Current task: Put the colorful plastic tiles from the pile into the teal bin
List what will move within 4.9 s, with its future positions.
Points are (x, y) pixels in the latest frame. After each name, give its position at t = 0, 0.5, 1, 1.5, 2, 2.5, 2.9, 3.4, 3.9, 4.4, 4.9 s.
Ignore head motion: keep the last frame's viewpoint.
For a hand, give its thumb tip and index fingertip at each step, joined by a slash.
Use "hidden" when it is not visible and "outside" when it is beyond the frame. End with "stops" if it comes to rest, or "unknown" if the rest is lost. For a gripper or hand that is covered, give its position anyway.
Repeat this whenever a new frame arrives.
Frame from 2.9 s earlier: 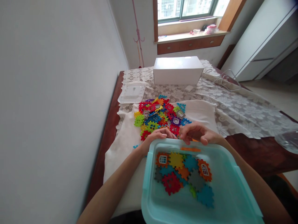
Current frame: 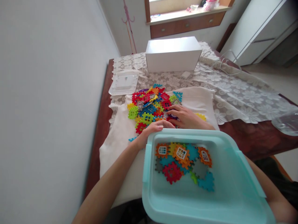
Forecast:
purple tile with white window: (172, 117) (180, 113) (186, 124) (192, 141) (180, 152) stops
gray tile with white window: (175, 103) (175, 103) (175, 103) (175, 103) (175, 107) (175, 110) (175, 111) (175, 113) (176, 111) (178, 111) (183, 112)
right hand: (170, 119)/(164, 115) (175, 107)/(174, 105) (181, 121)/(178, 115) (192, 131)/(182, 123) (168, 115)/(166, 105) (169, 116)/(165, 106) (171, 114)/(166, 112) (172, 115)/(168, 112) (177, 106)/(173, 108) (178, 105)/(177, 104) (182, 106)/(185, 103)

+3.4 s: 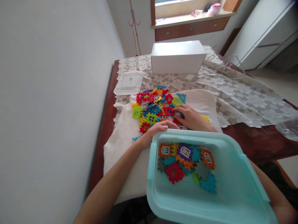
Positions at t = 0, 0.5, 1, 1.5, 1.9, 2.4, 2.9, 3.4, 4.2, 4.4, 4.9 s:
gray tile with white window: (178, 114) (180, 112) (182, 112) (187, 113) (187, 127) (188, 143) (189, 151) stops
second purple tile with white window: hidden hidden (188, 118) hidden hidden hidden hidden (191, 120) (188, 115) (196, 111) (200, 127)
dark blue square window tile: (187, 112) (187, 112) (187, 112) (187, 112) (187, 112) (187, 112) (187, 112) (192, 117) (186, 118) (191, 114) (196, 130)
right hand: (175, 116)/(171, 112) (181, 107)/(178, 109) (183, 107)/(181, 106) (187, 107)/(189, 104) (181, 119)/(183, 117) (191, 126)/(183, 123) (181, 113)/(181, 107) (184, 114)/(190, 108) (177, 109)/(183, 113) (195, 96)/(193, 106) (202, 119)/(194, 123)

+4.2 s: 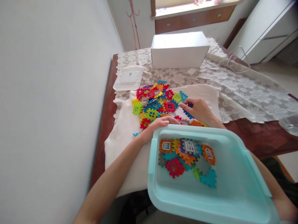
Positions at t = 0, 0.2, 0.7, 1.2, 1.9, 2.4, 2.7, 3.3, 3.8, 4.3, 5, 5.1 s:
second purple tile with white window: (189, 111) (197, 106) (201, 122) (205, 129) (200, 132) (165, 141) stops
dark blue square window tile: (189, 112) (198, 107) (202, 124) (208, 128) (206, 126) (204, 124) (192, 114) (183, 104) (180, 106) stops
right hand: (178, 104)/(183, 109) (197, 90)/(194, 102) (204, 114)/(196, 118) (202, 127)/(194, 131) (196, 122)/(196, 132) (194, 119)/(186, 128) (187, 98)/(182, 107) (180, 108)/(177, 99) (178, 109)/(177, 99) (177, 111)/(177, 99) (178, 111)/(177, 103) (179, 111)/(176, 103)

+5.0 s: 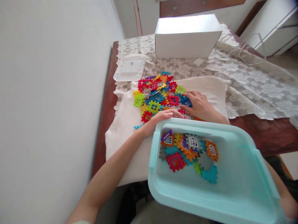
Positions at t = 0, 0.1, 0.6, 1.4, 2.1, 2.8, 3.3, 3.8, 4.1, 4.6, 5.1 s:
dark blue square window tile: (185, 100) (185, 100) (186, 100) (188, 104) (194, 100) (188, 104) (190, 102) (192, 112) (190, 113) (203, 127) (192, 143)
right hand: (181, 105)/(180, 96) (182, 105)/(180, 96) (184, 104)/(180, 96) (184, 105)/(181, 98) (186, 96)/(186, 93) (188, 108)/(179, 102) (188, 99)/(187, 94) (191, 109)/(190, 103) (187, 111)/(186, 105) (195, 123)/(187, 126) (203, 112)/(197, 122)

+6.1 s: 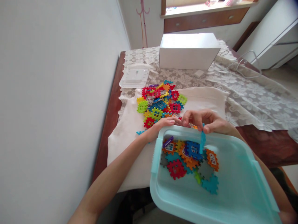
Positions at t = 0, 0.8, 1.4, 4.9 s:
turquoise triangular tile: (203, 142) (202, 154) stops
red square window tile: (175, 108) (175, 108) (179, 110) (198, 131)
left hand: (175, 122)/(183, 126) (175, 122)/(184, 128) (176, 122)/(184, 128) (174, 121)/(179, 122)
right hand: (205, 132)/(202, 133) (175, 117)/(172, 106) (180, 113)/(176, 107) (196, 127)/(188, 124)

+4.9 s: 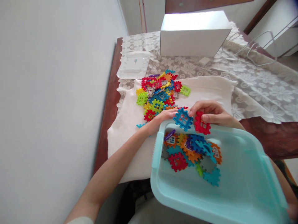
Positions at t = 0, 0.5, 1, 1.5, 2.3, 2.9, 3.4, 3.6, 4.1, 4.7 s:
blue tile with white square window: (183, 119) (185, 113) (186, 117) (181, 133) (172, 159) stops
red square window tile: (202, 123) (201, 121) (209, 128) (220, 125) (189, 143) stops
left hand: (176, 113)/(181, 114) (178, 112)/(183, 114) (177, 115)/(184, 115) (180, 114)/(188, 120) stops
right hand: (201, 119)/(192, 116) (199, 118)/(189, 115) (208, 122)/(200, 123) (219, 119)/(209, 117) (182, 107)/(180, 89) (175, 112)/(172, 106) (175, 112)/(174, 106) (178, 106)/(176, 104) (175, 110)/(174, 109) (185, 102)/(184, 101)

